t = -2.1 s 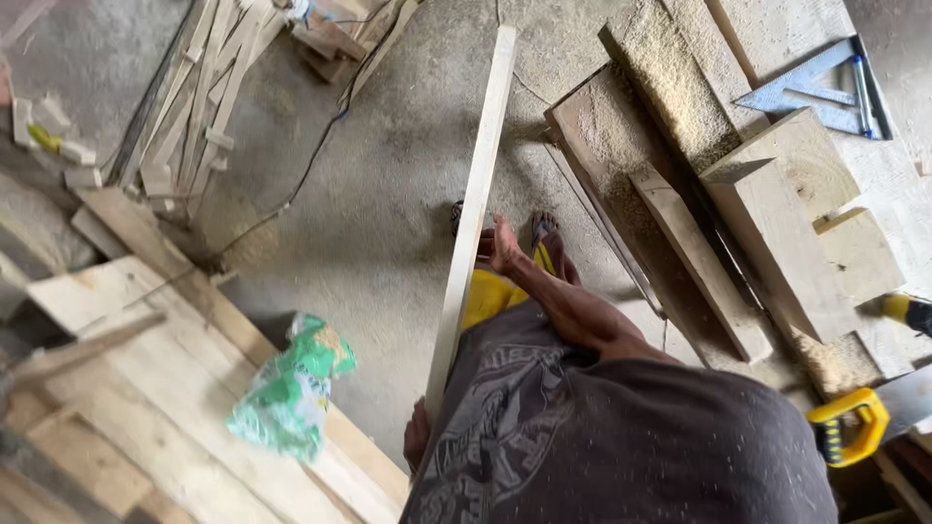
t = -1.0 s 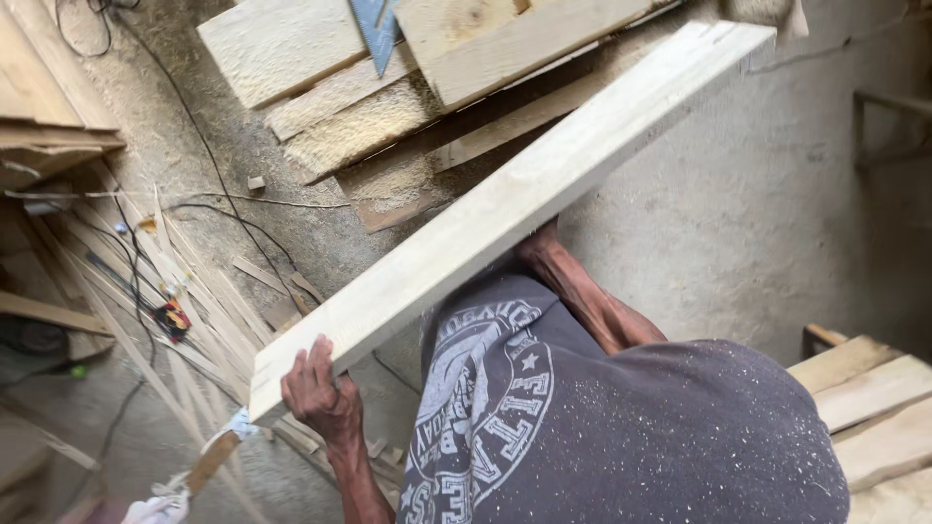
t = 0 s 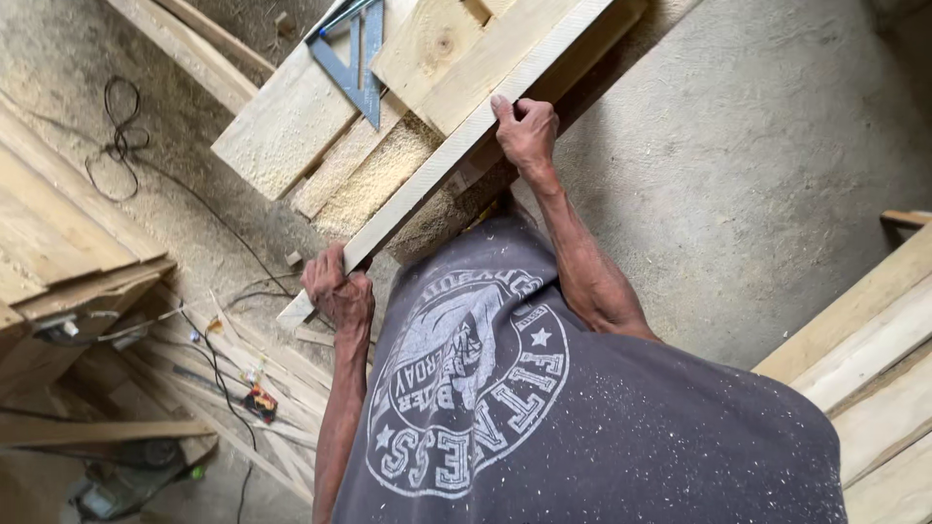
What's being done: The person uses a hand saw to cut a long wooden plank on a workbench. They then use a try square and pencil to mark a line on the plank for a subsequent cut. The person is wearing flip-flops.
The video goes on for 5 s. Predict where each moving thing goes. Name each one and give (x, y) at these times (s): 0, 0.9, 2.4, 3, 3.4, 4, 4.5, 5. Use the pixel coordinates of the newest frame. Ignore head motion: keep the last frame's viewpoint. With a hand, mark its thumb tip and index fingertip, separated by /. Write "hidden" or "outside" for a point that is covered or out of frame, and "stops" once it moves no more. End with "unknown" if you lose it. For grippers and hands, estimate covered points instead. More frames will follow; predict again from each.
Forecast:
long pale wooden plank: (463, 146) (519, 144) (571, 60) (537, 77) (507, 100) stops
blue-grey triangular try square: (354, 55) (354, 55) (354, 55) (364, 49) (368, 47) (351, 57) (340, 34) (313, 64)
blue-capped pen: (344, 16) (344, 16) (344, 16) outside outside (351, 23) outside outside
left hand: (354, 278)/(347, 252) (296, 277)/(285, 288) (356, 229)/(369, 235) (345, 229)/(348, 218) (350, 277)/(354, 264) (446, 299)/(448, 289) (514, 309)/(513, 300) (461, 241)/(443, 243)
right hand: (498, 100)/(514, 132) outside outside outside outside (375, 6)/(394, 5) outside outside

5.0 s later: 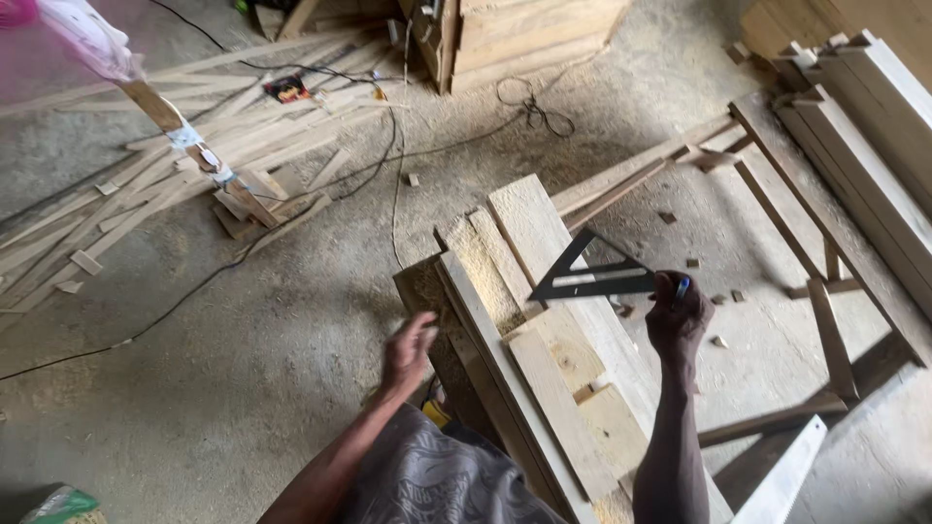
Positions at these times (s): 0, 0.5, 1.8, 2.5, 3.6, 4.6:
blue-grey triangular try square: (591, 271) (482, 344) (462, 296) (450, 279) (453, 284) (451, 296)
blue-capped pen: (681, 288) (540, 325) (472, 321) (461, 309) (518, 267) (424, 260)
left hand: (429, 332)/(430, 316) (470, 332)/(469, 327) (449, 300)/(444, 291) (446, 290)/(441, 284) (444, 287)/(438, 285) (444, 289)/(442, 294)
right hand: (664, 283)/(658, 286) (504, 319)/(508, 313) (457, 308)/(459, 307) (447, 297)/(448, 296) (500, 262)/(490, 268) (427, 272)/(438, 270)

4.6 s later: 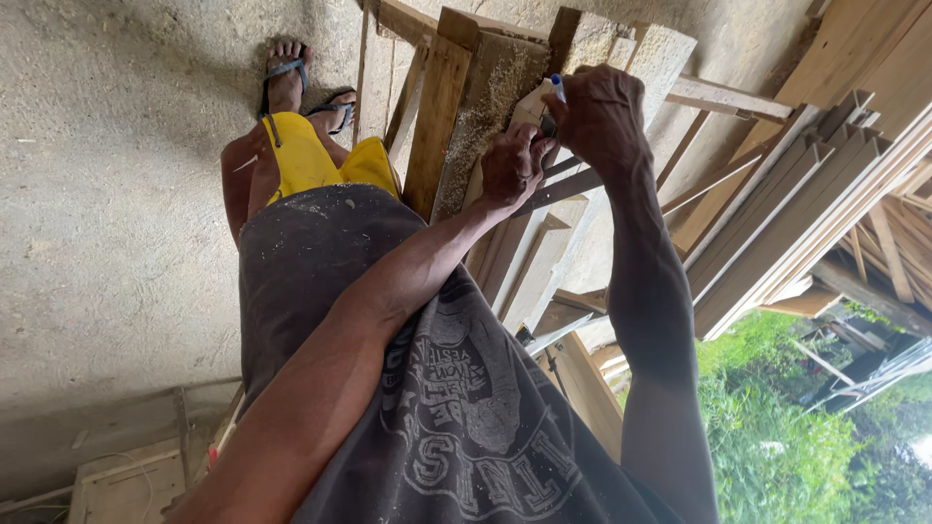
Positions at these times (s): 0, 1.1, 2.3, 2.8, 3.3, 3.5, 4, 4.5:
blue-grey triangular try square: (561, 175) (528, 256) hidden hidden (492, 376) (479, 394) (463, 398) (461, 407)
blue-capped pen: (558, 87) (583, 258) (278, 445) (298, 422) (285, 412) (282, 427) (280, 464) (346, 424)
left hand: (549, 144)/(536, 141) (503, 271)/(532, 243) (452, 421)/(447, 426) (453, 431)/(448, 437) (485, 366)/(481, 374) (477, 386)/(471, 393) (462, 395)/(458, 396) (462, 405)/(459, 407)
right hand: (548, 105)/(563, 118) (574, 252)/(571, 264) (292, 439)/(280, 429) (309, 417)/(297, 414) (298, 409)/(298, 395) (298, 427)/(296, 414) (293, 462)/(290, 449) (357, 425)/(355, 413)

